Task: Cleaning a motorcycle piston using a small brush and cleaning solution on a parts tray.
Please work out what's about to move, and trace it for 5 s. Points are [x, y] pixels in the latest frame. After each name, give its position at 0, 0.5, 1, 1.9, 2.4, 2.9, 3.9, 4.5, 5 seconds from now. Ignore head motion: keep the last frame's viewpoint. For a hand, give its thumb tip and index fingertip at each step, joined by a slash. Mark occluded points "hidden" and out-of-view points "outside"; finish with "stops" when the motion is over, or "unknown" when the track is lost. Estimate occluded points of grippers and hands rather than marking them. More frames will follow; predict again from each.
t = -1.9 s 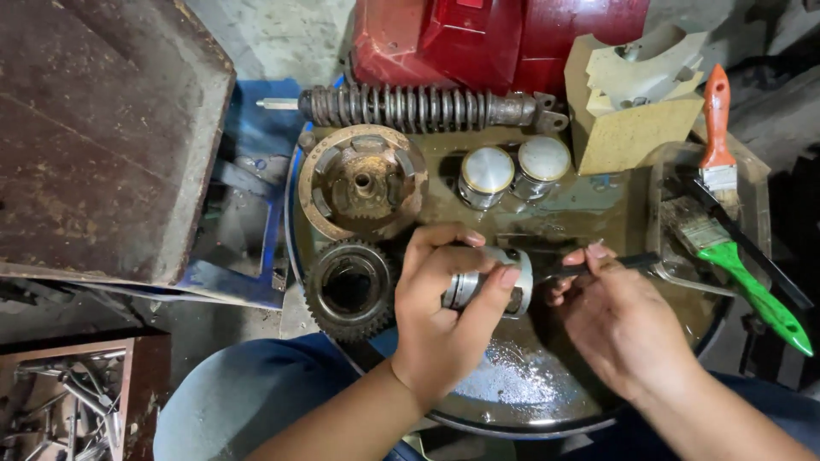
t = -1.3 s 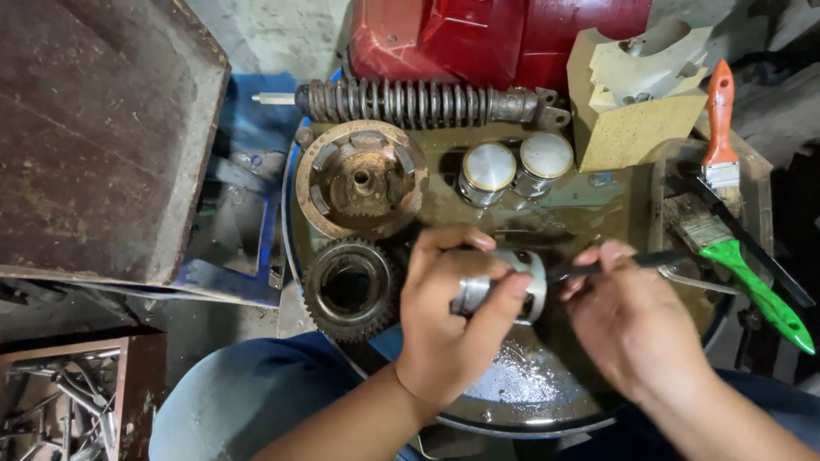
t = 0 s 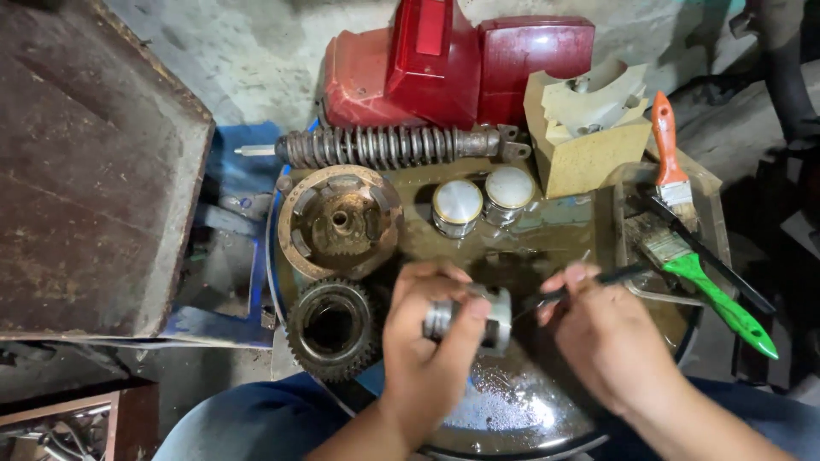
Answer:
silver metal piston: [469, 319] [475, 323] [457, 314] [463, 321] [465, 321] [463, 324] [462, 317] [461, 319] [450, 305]
small black brush: [583, 286] [570, 307] [579, 360] [569, 353] [567, 337] [555, 365] [558, 321] [550, 325] [550, 312]
left hand: [481, 306]/[470, 298] [486, 301]/[477, 302] [444, 272]/[444, 286] [461, 275]/[465, 292] [459, 275]/[469, 295] [458, 278]/[464, 300] [459, 273]/[464, 298] [460, 278]/[459, 298] [446, 269]/[438, 283]
right hand: [580, 273]/[551, 293] [557, 292]/[523, 309] [572, 370]/[530, 330] [544, 353]/[556, 366] [549, 324]/[558, 356] [527, 356]/[524, 356] [547, 303]/[524, 335] [544, 300]/[515, 346] [556, 286]/[536, 322]

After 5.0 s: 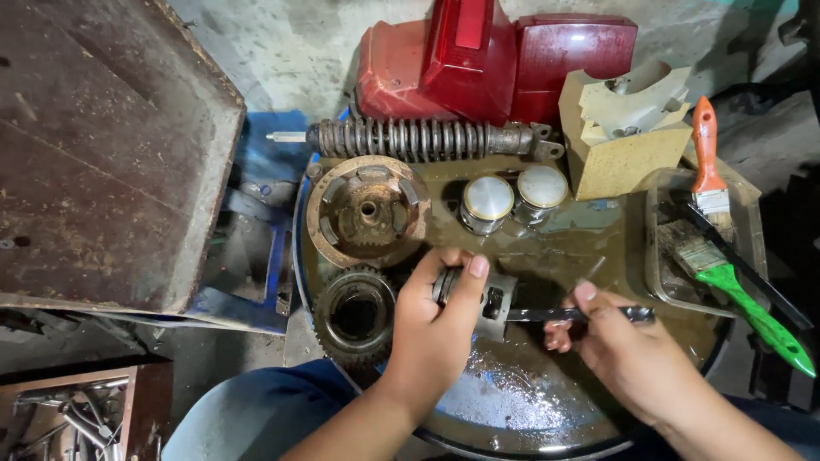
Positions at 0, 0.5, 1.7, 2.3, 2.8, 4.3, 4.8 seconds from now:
silver metal piston: [479, 300] [482, 304] [497, 321] [494, 320] [498, 319] [493, 315] [493, 323]
small black brush: [577, 314] [578, 321] [592, 385] [618, 377] [593, 359] [614, 351] [592, 368]
left hand: [476, 263]/[468, 277] [480, 269]/[477, 279] [507, 274]/[495, 309] [500, 269]/[499, 298] [505, 273]/[500, 301] [493, 273]/[490, 292] [499, 279]/[499, 304]
right hand: [585, 288]/[561, 323] [581, 294]/[537, 323] [556, 391]/[558, 358] [594, 389]/[582, 365] [561, 361]/[558, 351] [608, 345]/[612, 363] [566, 364]/[560, 353]

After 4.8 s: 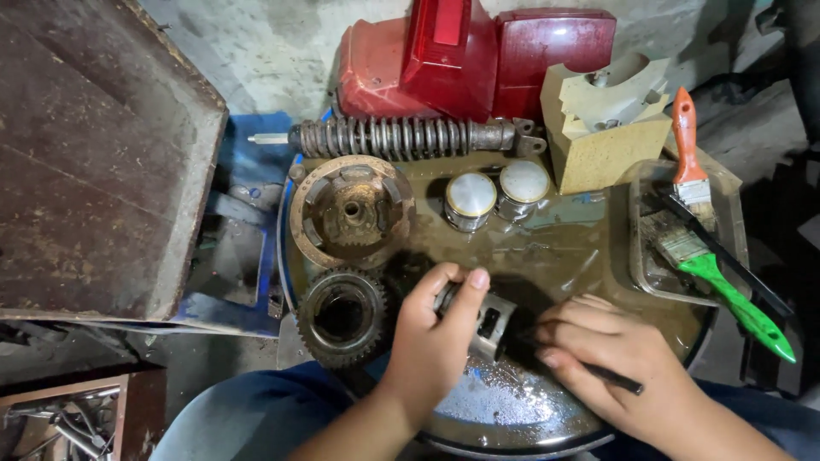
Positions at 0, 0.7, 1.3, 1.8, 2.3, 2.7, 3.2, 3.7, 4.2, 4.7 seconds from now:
silver metal piston: [477, 319] [480, 318] [467, 306] [475, 309] [485, 287] [489, 277] [482, 269] [477, 280] [473, 295] [464, 280]
small black brush: [574, 361] [579, 350] [586, 342] [577, 344] [593, 329] [597, 320] [594, 310] [590, 315] [570, 331] [570, 310]
left hand: [482, 275]/[482, 300] [484, 272]/[486, 292] [463, 253]/[468, 282] [474, 258]/[483, 287] [485, 226]/[491, 258] [485, 219]/[489, 252] [478, 213]/[483, 246] [475, 225]/[481, 256] [473, 244]/[474, 270] [471, 230]/[472, 257]
right hand: [548, 358]/[543, 347] [555, 350]/[552, 337] [579, 338]/[579, 351] [551, 339]/[555, 349] [573, 319]/[579, 336] [573, 307]/[569, 316] [581, 313]/[591, 322] [582, 313]/[592, 331] [551, 320]/[537, 325] [561, 298]/[560, 331]

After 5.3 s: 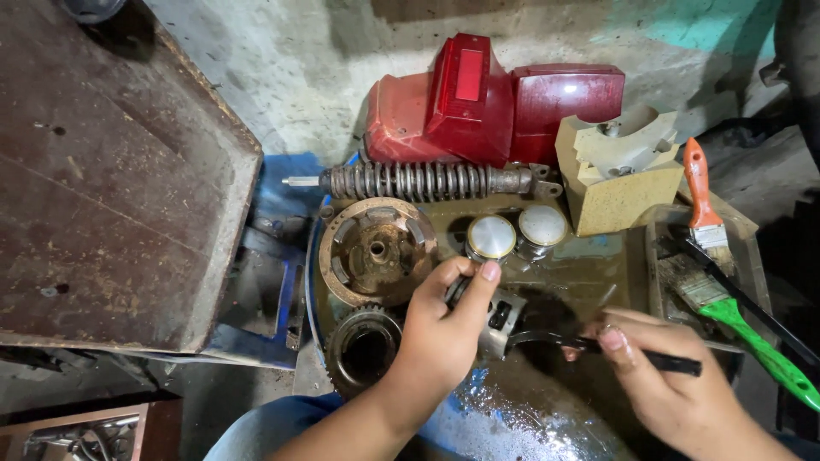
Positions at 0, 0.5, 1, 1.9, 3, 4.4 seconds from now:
silver metal piston: [488, 318] [498, 329] [495, 329] [526, 355] [531, 384] [504, 365]
small black brush: [602, 348] [604, 362] [595, 355] [632, 357] [637, 383] [636, 388]
left hand: [491, 265]/[484, 300] [507, 283]/[498, 317] [499, 285]/[488, 302] [548, 367]/[530, 321] [554, 444]/[549, 343] [494, 396]/[516, 334]
right hand: [605, 336]/[569, 359] [588, 353]/[565, 362] [587, 335]/[551, 361] [615, 342]/[586, 361] [612, 374]/[600, 382] [619, 390]/[602, 385]

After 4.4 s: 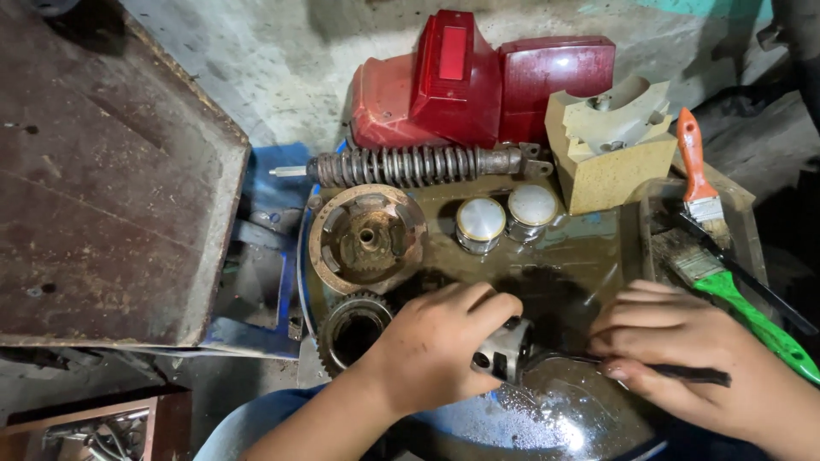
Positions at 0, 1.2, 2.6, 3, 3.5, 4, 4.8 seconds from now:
silver metal piston: [497, 347] [493, 333] [502, 337] [501, 334] [490, 325] [500, 331] [498, 326]
small black brush: [625, 366] [599, 322] [602, 338] [598, 344] [604, 332] [609, 335] [597, 330]
left hand: [488, 378]/[508, 316] [473, 357]/[504, 301] [496, 363]/[512, 300] [494, 365]/[512, 293] [484, 353]/[497, 290] [494, 354]/[507, 292] [472, 346]/[505, 289]
right hand: [607, 369]/[593, 364] [573, 312]/[585, 360] [572, 332]/[577, 373] [565, 324]/[574, 372] [588, 326]/[585, 366] [585, 325]/[583, 366] [573, 314]/[576, 358]

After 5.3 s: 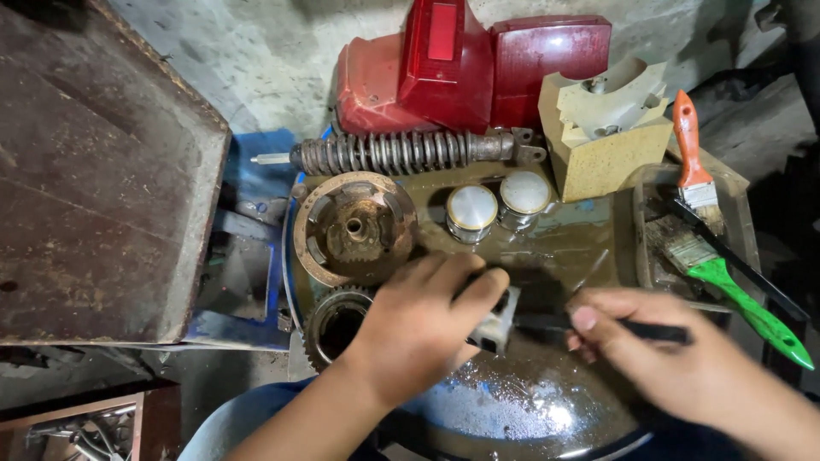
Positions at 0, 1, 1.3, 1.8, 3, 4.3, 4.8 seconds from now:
silver metal piston: [487, 318] [496, 328] [491, 325] [485, 320] [493, 314] [472, 285] [492, 296]
small black brush: [597, 328] [613, 332] [616, 322] [585, 314] [576, 314] [588, 300] [587, 305]
left hand: [479, 346]/[496, 278] [472, 343]/[500, 293] [470, 349]/[498, 290] [482, 336]/[496, 280] [479, 284]/[493, 280] [466, 257]/[474, 258] [474, 314]/[495, 264]
right hand: [577, 318]/[571, 356] [578, 333]/[608, 348] [592, 319]/[605, 345] [563, 304]/[557, 343] [554, 298]/[557, 336] [584, 284]/[596, 327] [570, 295]/[569, 338]

